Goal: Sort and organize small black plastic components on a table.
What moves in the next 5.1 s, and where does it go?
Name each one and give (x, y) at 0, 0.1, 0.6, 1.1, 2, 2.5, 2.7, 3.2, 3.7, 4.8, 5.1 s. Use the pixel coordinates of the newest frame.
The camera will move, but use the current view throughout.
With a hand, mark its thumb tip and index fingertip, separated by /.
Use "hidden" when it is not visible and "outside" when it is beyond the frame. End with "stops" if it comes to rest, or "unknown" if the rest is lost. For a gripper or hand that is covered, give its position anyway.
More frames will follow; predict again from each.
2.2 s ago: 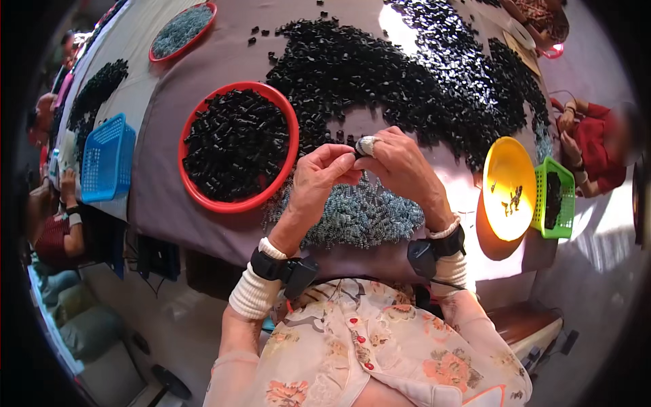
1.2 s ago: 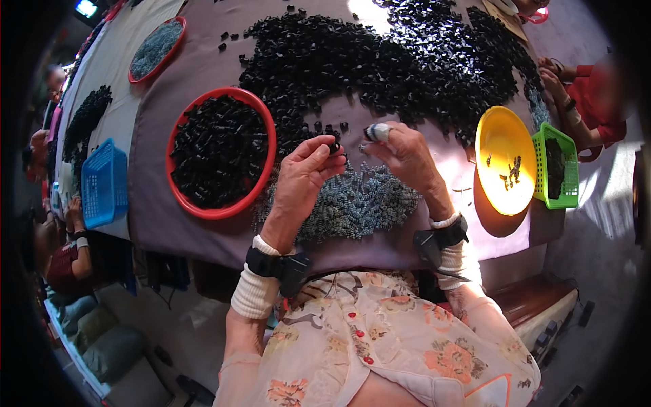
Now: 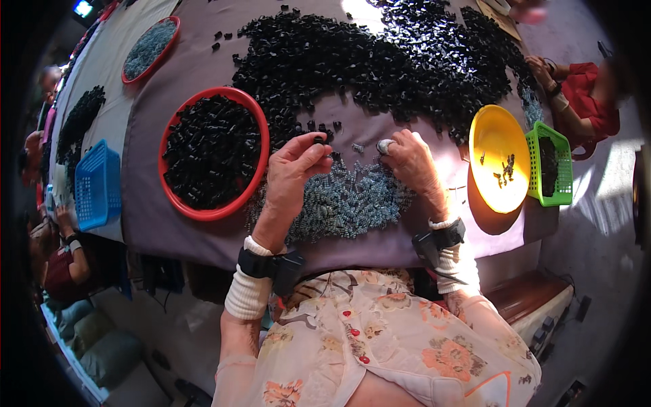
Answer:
small black plastic clip piece: (318, 140) (329, 145) (342, 151) (350, 159) (329, 152) (309, 154) (305, 152) (306, 147) (310, 145) (330, 129) (339, 123)
left hand: (317, 145)/(321, 134) (326, 148)/(331, 137) (342, 158)/(344, 146) (346, 167)/(348, 155) (330, 156)/(333, 147) (308, 158)/(311, 148) (303, 155)/(306, 145) (305, 150)/(309, 141) (310, 149)/(312, 140) (329, 134)/(334, 124) (337, 127)/(342, 117)
right hand: (386, 157)/(385, 151) (384, 158)/(384, 152) (378, 153)/(383, 148) (359, 162)/(364, 158) (355, 129)/(357, 124) (298, 122)/(300, 116) (304, 121)/(307, 114) (343, 122)/(343, 117) (338, 137)/(336, 132) (344, 133)/(345, 120) (350, 132)/(351, 121)

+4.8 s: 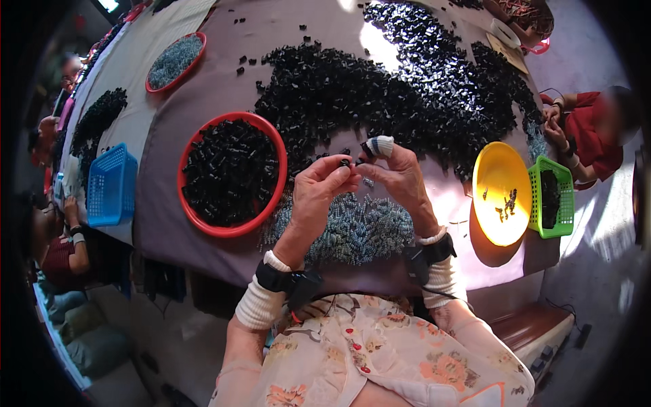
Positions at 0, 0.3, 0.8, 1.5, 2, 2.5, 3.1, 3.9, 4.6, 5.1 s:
small black plastic clip piece: (345, 163) (353, 158) (355, 157) (357, 161) (358, 160) (356, 165) (362, 163) (364, 178) hidden hidden
small black plastic clip piece: (362, 157) (367, 153) (365, 152) (364, 156) (364, 157) (361, 163) (364, 161) (366, 175) hidden hidden
left hand: (343, 167)/(348, 158) (352, 162)/(356, 152) (355, 163)/(357, 150) (359, 165)/(361, 151) (358, 166)/(359, 152) (353, 171)/(356, 159) (358, 168)/(360, 159) (351, 169)/(364, 181) (235, 164)/(257, 166) (299, 163)/(310, 163)
right hand: (357, 168)/(359, 155) (363, 167)/(365, 156) (368, 167)/(374, 161) (366, 164)/(370, 156) (369, 165)/(372, 156) (373, 174)/(369, 164) (366, 178)/(369, 166) (362, 185)/(375, 180) (372, 181)/(373, 171) (369, 178)/(372, 171)

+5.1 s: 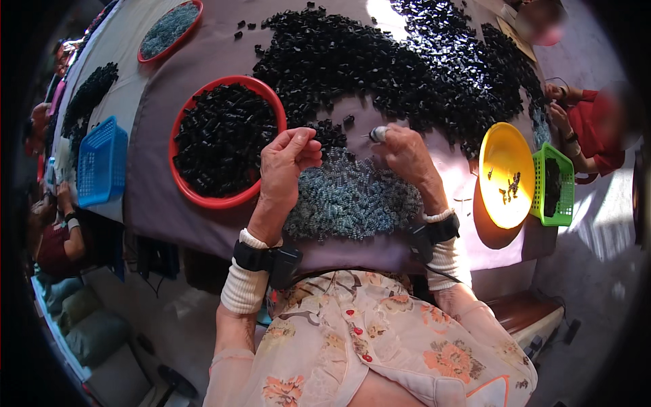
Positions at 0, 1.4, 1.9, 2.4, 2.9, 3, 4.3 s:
small black plastic clip piece: (349, 121) (349, 121) (349, 121) (348, 122) (356, 166) (355, 165) (345, 155)
left hand: (299, 131)/(310, 131) (339, 167)/(342, 156) (339, 165)/(344, 159) (349, 167)/(354, 165) (350, 168)/(355, 167) (350, 168)/(354, 166) (338, 161)/(344, 154)
right hand: (372, 150)/(376, 142) (372, 151)/(375, 144) (370, 151)/(375, 143) (356, 124)/(355, 121) (365, 165)/(369, 154) (369, 163)/(372, 151) (500, 180)/(504, 173)

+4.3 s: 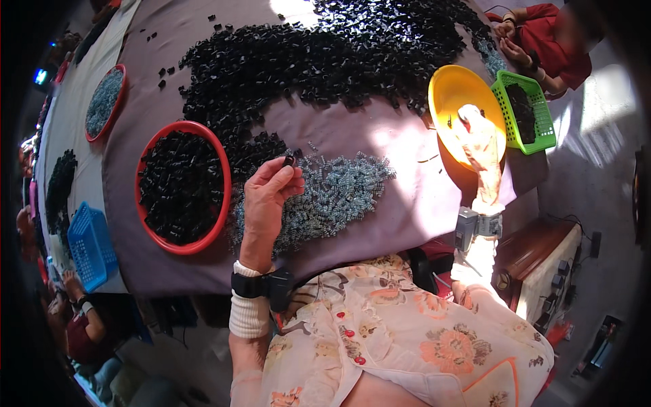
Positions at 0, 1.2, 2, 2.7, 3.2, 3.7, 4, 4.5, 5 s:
small black plastic clip piece: (289, 160) (287, 160) (300, 160) (317, 172) (280, 164) (287, 155) (284, 145) (291, 142) (296, 143)
left hand: (285, 168)/(290, 158) (293, 166)/(290, 155) (305, 167)/(304, 157) (320, 177)/(320, 163) (285, 168)/(284, 157) (291, 158)/(293, 151) (289, 148)/(293, 141) (296, 146)/(297, 134) (301, 148)/(301, 134)
right hand: (463, 127)/(464, 118) (320, 142)/(320, 139) (309, 156)/(312, 149) (324, 172)/(322, 161) (307, 148)/(305, 141) (300, 160)/(305, 151) (304, 150)/(308, 142) (313, 141)/(314, 128) (311, 143)/(311, 131)

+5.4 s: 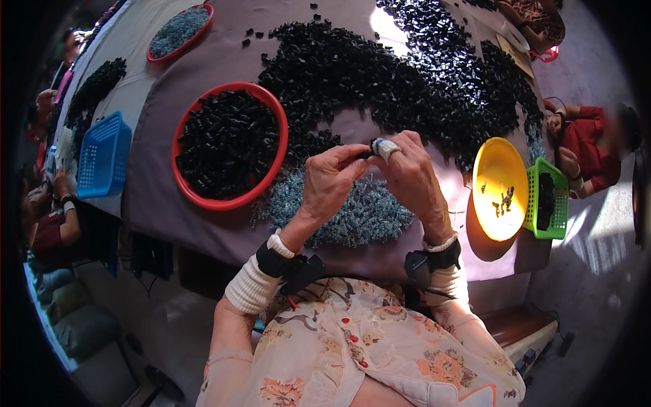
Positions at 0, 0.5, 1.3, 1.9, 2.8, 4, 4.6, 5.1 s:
left hand: (361, 160)/(366, 149) (365, 159)/(370, 149) (360, 165)/(365, 155) (357, 149)/(368, 160) (257, 137)/(273, 138) (343, 171)/(350, 173) stops
right hand: (376, 159)/(378, 149) (380, 158)/(384, 156) (371, 172)/(374, 163) (364, 165)/(377, 159) (390, 136)/(401, 113) (401, 158)/(406, 143) (380, 137)/(382, 127) (400, 168)/(408, 156)

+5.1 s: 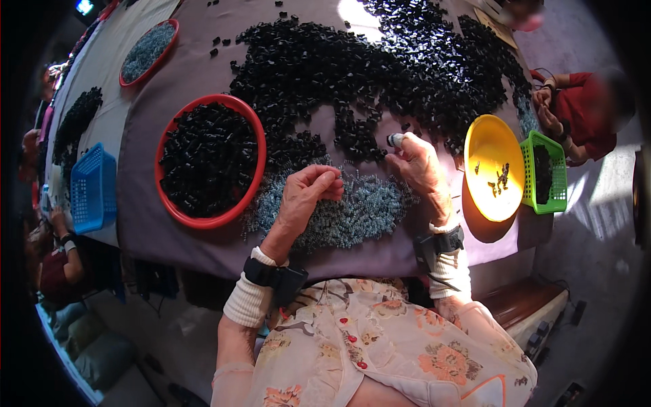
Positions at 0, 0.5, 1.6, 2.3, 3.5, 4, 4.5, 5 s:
small black plastic clip piece: hidden (385, 149) (318, 159) (340, 171) (353, 181) (302, 160) (307, 163) (305, 164)
right hand: (387, 160)/(394, 146) (384, 154)/(387, 149) (355, 161)/(355, 161) (348, 171)/(347, 165) (358, 182)/(353, 169) (344, 160)/(345, 154) (335, 157)/(334, 156) (349, 156)/(347, 153)

